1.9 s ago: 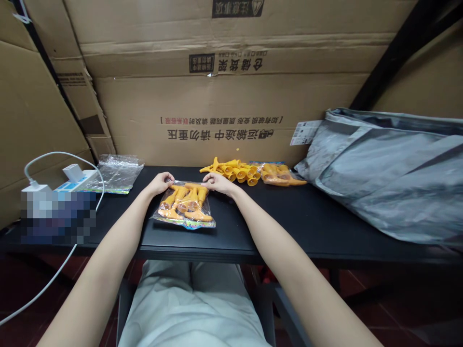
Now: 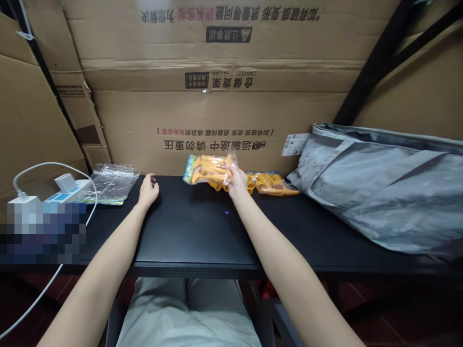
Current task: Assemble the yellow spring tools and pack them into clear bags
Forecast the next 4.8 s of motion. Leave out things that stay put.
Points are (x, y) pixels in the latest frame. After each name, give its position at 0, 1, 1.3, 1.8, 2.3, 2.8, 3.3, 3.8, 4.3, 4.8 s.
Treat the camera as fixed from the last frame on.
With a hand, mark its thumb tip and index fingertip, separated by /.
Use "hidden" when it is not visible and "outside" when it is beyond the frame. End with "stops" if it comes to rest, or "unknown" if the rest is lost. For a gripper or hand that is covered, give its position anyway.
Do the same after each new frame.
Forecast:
clear bag of yellow tools: (211, 171) (281, 181) (279, 183) (283, 185) (283, 186) (280, 185) stops
clear bag with blue header: (112, 184) (112, 184) (112, 184) (112, 184) (112, 184) (112, 184) (119, 184) (127, 182) (170, 186) (165, 188)
left hand: (157, 184)/(156, 176) (159, 187)/(159, 178) (159, 187)/(159, 178) (159, 187)/(159, 177) (159, 187)/(160, 178) (145, 192)/(137, 187) (145, 194)/(145, 189) (144, 191)/(149, 185) (170, 200)/(184, 189) (171, 191)/(165, 193)
right hand: (228, 166)/(230, 166) (270, 177)/(282, 177) (276, 175)/(297, 178) (276, 181)/(294, 174) (260, 189)/(259, 177) (232, 178)/(228, 168) (215, 192)/(210, 191) stops

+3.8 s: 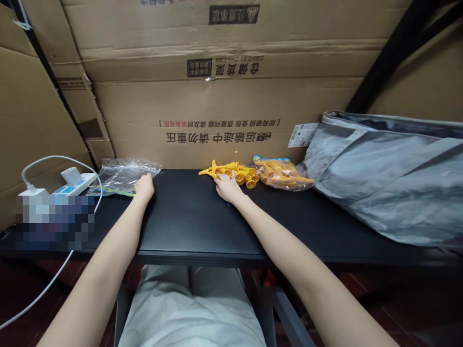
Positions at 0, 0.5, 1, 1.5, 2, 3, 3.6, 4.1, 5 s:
clear bag with blue header: (130, 174) (173, 178) (168, 180) (164, 178) (161, 178) (157, 181) (160, 182) (168, 183) (189, 182)
yellow spring tool: (211, 172) (211, 172) (211, 172) (211, 175) (197, 175) (198, 184) (185, 188) (180, 187) (186, 183)
left hand: (148, 184)/(152, 178) (173, 192)/(187, 181) (174, 184)/(168, 186) (165, 184)/(167, 180) (163, 189)/(173, 183) (181, 188)/(180, 190) (172, 177)/(170, 179) (144, 181)/(144, 178) (168, 179)/(169, 174)
right hand: (218, 185)/(213, 183) (218, 185)/(213, 182) (218, 184)/(214, 180) (219, 184)/(217, 179) (208, 183)/(204, 175) (208, 190)/(207, 184) (189, 194)/(187, 188) (190, 192)/(187, 188) (195, 188)/(194, 185)

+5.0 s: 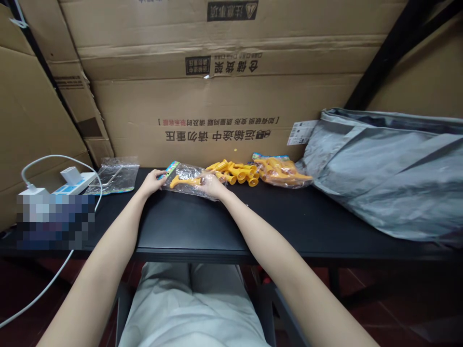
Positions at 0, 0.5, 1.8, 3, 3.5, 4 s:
clear bag with blue header: (188, 180) (188, 182) (172, 183) stops
yellow spring tool: (185, 181) (177, 185) (165, 189) stops
yellow spring tool: hidden hidden (212, 174) (212, 174) (212, 172) (205, 183)
left hand: (167, 178)/(168, 173) (165, 178)/(167, 174) (156, 178)/(158, 172) (165, 180)/(167, 181) stops
right hand: (194, 186)/(194, 183) (188, 193)/(186, 186) (217, 178)/(213, 172) (217, 178)/(210, 170) (216, 173)/(209, 172) (210, 184)/(207, 186)

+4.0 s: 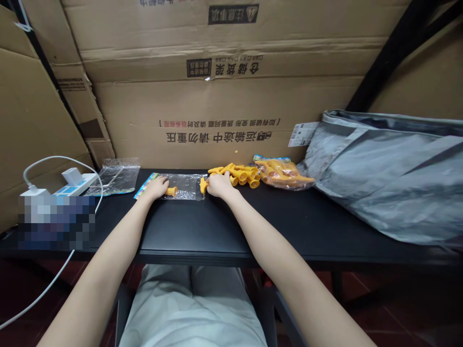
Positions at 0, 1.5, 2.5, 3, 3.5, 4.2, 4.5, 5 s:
yellow spring tool: (206, 185) (185, 185) (182, 182) (172, 180) (167, 179) (167, 179) (168, 179) (174, 182)
yellow spring tool: hidden (219, 174) (219, 174) hidden hidden (207, 188) (206, 173) (197, 183)
left hand: (167, 181)/(169, 180) (176, 181)/(174, 177) (172, 173)/(178, 175) (169, 180)/(171, 181) (164, 179)/(165, 180) (164, 179)/(165, 181) (165, 179)/(165, 179) (170, 181)/(170, 180)
right hand: (210, 185)/(208, 188) (188, 190)/(191, 184) (190, 185)/(188, 181) (207, 171)/(204, 168) unknown

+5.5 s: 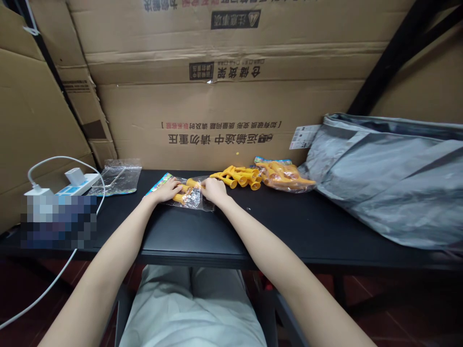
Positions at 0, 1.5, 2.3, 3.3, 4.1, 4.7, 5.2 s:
clear bag with blue header: (181, 192) (180, 188) (175, 184) (171, 183) (176, 186) (180, 188) (181, 188)
yellow spring tool: (177, 198) (178, 195) (172, 191) (168, 190) (172, 193) (175, 195) (178, 195)
yellow spring tool: (183, 188) (180, 183) (173, 181) (170, 181) (175, 183) stops
yellow spring tool: (195, 184) (190, 185) (181, 178) (178, 178) hidden hidden hidden
yellow spring tool: (224, 178) (224, 178) (218, 176) (213, 180) (204, 182) (193, 189) (196, 191)
left hand: (181, 186)/(182, 186) (176, 185)/(178, 187) (167, 183)/(168, 184) (164, 182)/(165, 183) unknown
right hand: (201, 187)/(201, 189) (194, 192)/(189, 192) (222, 177)/(219, 176) (219, 185)/(207, 180) (199, 186)/(199, 183) (194, 192)/(191, 188) (207, 184)/(202, 184)

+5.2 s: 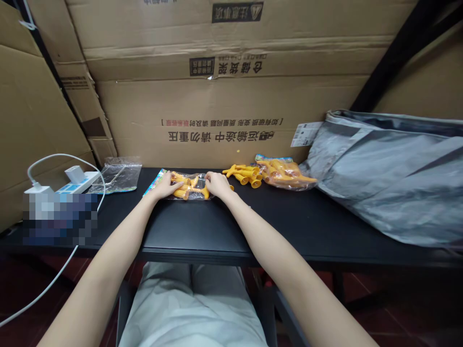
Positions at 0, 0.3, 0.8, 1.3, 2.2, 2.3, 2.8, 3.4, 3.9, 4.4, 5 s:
yellow spring tool: (196, 189) (193, 187) (194, 187) (193, 182) (189, 184) (188, 183) (187, 181) (186, 180) (186, 178) hidden hidden
yellow spring tool: (229, 186) (229, 186) (229, 186) (229, 186) (229, 186) (229, 186) (217, 185) (219, 175) (201, 182) (196, 181) (192, 182)
left hand: (182, 183)/(177, 177) (177, 173)/(175, 171) (174, 171)/(174, 171) (174, 171)/(175, 171) (171, 174)/(176, 175) (172, 175)/(176, 177) (170, 178)/(175, 178) (170, 178)/(174, 179) (171, 178)/(175, 178) (175, 179)/(179, 179) (178, 175)/(182, 174)
right hand: (207, 181)/(202, 181) (201, 185)/(200, 185) (202, 188)/(203, 183) (199, 184)/(203, 180) (199, 185)/(195, 184) (207, 179)/(200, 180) (214, 182)/(210, 183) (226, 177)/(221, 174) (208, 183)/(203, 185) (204, 184)/(199, 181) (197, 186)/(194, 182)

